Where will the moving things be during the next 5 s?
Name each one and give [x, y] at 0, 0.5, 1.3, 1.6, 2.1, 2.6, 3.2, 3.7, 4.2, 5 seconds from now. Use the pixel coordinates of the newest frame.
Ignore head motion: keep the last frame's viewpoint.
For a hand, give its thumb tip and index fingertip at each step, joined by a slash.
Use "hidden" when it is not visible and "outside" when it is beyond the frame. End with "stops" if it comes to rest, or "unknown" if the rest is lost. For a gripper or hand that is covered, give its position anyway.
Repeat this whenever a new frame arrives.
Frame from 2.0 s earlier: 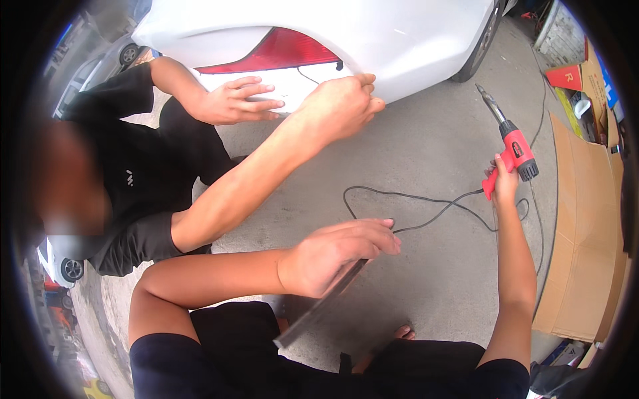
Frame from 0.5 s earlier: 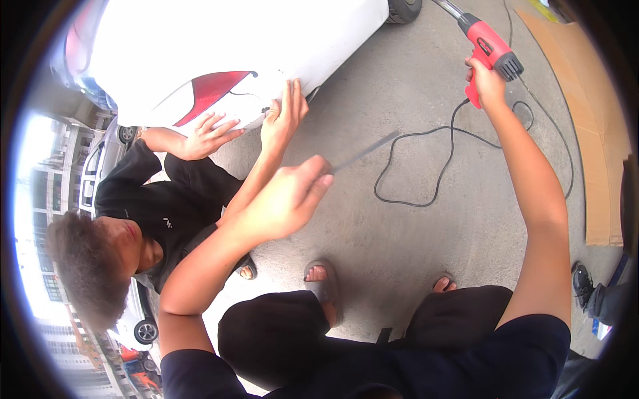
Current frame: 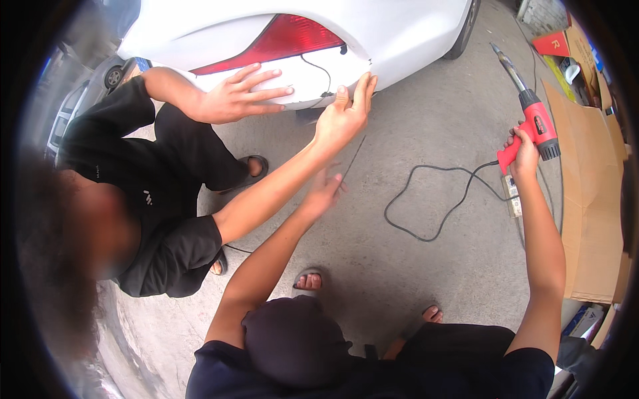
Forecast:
red and black heat gun: [535, 117] [543, 122] [535, 116] [538, 115] [539, 114] [539, 113] [539, 111] [522, 122] [459, 116] [449, 119]
long thin black plastic welding rod: [342, 180] [332, 169] stops
left hand: [340, 181]/[341, 172] [354, 106]/[374, 94] [317, 102]/[317, 102] [315, 106]/[316, 110] [313, 106]/[313, 109] [311, 109]/[318, 105] [340, 91]/[339, 105] [381, 140]/[374, 145] [324, 125]/[312, 92] [263, 118]/[266, 108]
right hand: [515, 128]/[518, 121] [521, 135]/[523, 126] [512, 134]/[515, 125] [515, 133]/[518, 124] [516, 133]/[519, 124] [517, 132]/[518, 123] [516, 131]/[518, 122] [502, 141]/[502, 133] [448, 124]/[449, 123] [375, 96]/[343, 69]

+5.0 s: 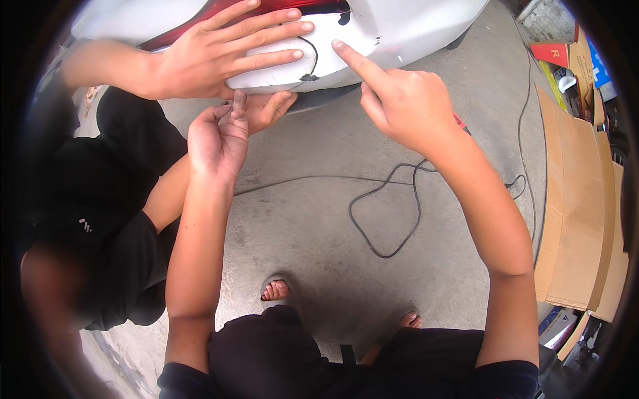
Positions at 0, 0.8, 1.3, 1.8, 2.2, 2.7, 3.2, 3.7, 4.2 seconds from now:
left hand: [225, 104]/[229, 90] [227, 88]/[269, 84] [221, 89]/[257, 89] [290, 75]/[276, 46] [287, 40]/[282, 12] [279, 41]/[275, 15] [280, 38]/[283, 9] [283, 46]/[292, 13] [287, 43]/[298, 9]
right hand: [375, 85]/[338, 46] [377, 89]/[331, 55] [372, 91]/[329, 52] [377, 90]/[331, 50] [379, 89]/[331, 52] [374, 92]/[328, 51] [372, 88]/[325, 54] [371, 92]/[324, 49] [367, 97]/[336, 49]

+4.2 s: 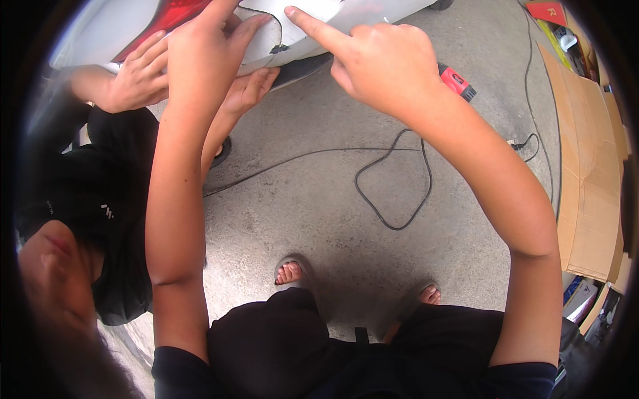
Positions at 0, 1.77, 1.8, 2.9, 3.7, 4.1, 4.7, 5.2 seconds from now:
red and black heat gun: [452, 80] [450, 81] [451, 82] [548, 108] [522, 121] [456, 182] [369, 177] [346, 181]
long thin black plastic welding rod: [308, 153] [267, 226] [267, 226] [287, 197] [195, 114] [208, 80] [193, 61] [195, 97]
left hand: [250, 21]/outside [274, 227]/[279, 222] [273, 229]/[279, 222] [308, 165]/[313, 166] [213, 130]/[208, 68] [206, 123]/[227, 61] [194, 94]/[237, 34] [237, 88]/[231, 75]
right hand: [349, 59]/[303, 16] [439, 93]/[440, 95] [442, 93]/[442, 93] [529, 125]/[525, 113] [509, 140]/[485, 119] [425, 199]/[414, 171] [347, 196]/[327, 188] [323, 198]/[309, 195]

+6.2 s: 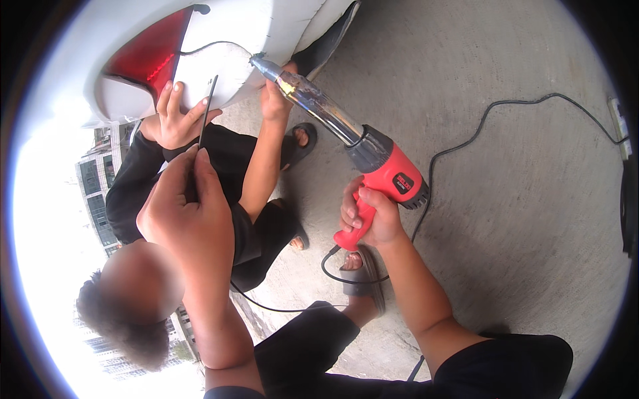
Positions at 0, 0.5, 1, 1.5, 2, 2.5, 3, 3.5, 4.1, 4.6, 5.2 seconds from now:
red and black heat gun: [384, 168] [389, 161] [394, 167] [411, 192] [388, 196] [396, 190] [396, 191] [392, 182] [398, 190] [398, 188] [405, 169]
long thin black plastic welding rod: [200, 148] [205, 152] [202, 156] [212, 153] [210, 157] [210, 156] [210, 156] [208, 157] [209, 153] [209, 146] [215, 135]
left hand: [199, 156]/[196, 155] [205, 156]/[198, 153] [201, 161]/[197, 158] [214, 159]/[211, 159] [214, 160]/[213, 166] [214, 160]/[215, 170] [213, 160]/[215, 171] [213, 162]/[212, 172] [213, 159]/[211, 167] [213, 152]/[212, 158] [217, 139]/[217, 148]
right hand: [363, 190]/[351, 189] [365, 186]/[354, 185] [370, 189]/[358, 184] [371, 205]/[372, 196] [362, 197]/[367, 168] [395, 184]/[376, 161] [388, 192]/[376, 166] [371, 194]/[375, 159] [366, 191]/[377, 164] [365, 190]/[381, 165] [369, 188]/[381, 169]

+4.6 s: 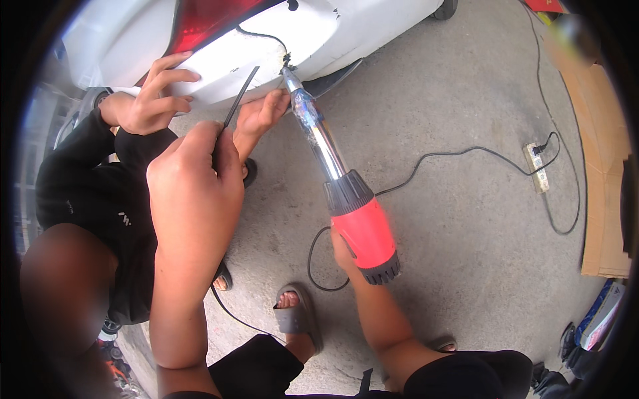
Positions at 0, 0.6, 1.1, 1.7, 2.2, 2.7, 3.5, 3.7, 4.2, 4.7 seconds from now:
red and black heat gun: [357, 213] [361, 200] [377, 201] [363, 201] [390, 205] [388, 209] [336, 197] [333, 197] [328, 195] [328, 192]
long thin black plastic welding rod: [224, 128] [237, 118] [237, 117] [240, 116] [238, 113] [249, 107] [245, 103] stops
left hand: [226, 135]/[220, 142] [239, 123]/[232, 132] [239, 123]/[232, 125] [242, 123]/[235, 129] [242, 116]/[234, 127] [248, 117]/[248, 107] [245, 108]/[241, 102] [240, 107]/[235, 102] [246, 108]/[242, 102] [243, 105]/[235, 101]
right hand: [326, 216]/[344, 194] [329, 214]/[340, 199] [337, 213]/[342, 205] [335, 217]/[343, 203] [352, 214]/[351, 206] [351, 220]/[351, 209] [318, 221]/[308, 215] [316, 220]/[305, 216] [314, 219]/[302, 216] [312, 216]/[300, 213]

